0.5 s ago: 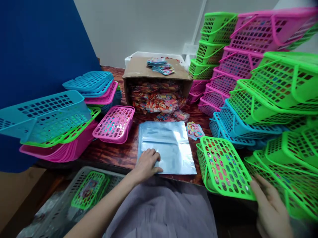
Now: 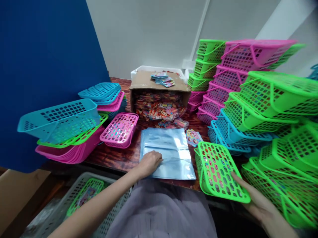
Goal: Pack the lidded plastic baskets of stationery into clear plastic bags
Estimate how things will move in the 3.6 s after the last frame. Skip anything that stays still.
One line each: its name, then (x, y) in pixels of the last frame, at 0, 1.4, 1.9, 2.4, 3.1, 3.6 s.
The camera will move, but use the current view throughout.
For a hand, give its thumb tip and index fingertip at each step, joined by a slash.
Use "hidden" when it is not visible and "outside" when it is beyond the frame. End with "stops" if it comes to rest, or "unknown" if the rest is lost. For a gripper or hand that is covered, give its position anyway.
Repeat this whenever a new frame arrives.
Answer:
green lidded basket of stationery: (221, 171) (207, 194) hidden hidden (183, 201) (184, 200)
left hand: (162, 161)/(159, 163) (160, 174)/(163, 168) (159, 172)/(158, 168) (159, 161)/(158, 163) (155, 161)/(156, 161) (153, 167)/(154, 168)
right hand: (230, 176)/(224, 173) (228, 199)/(207, 199) unknown

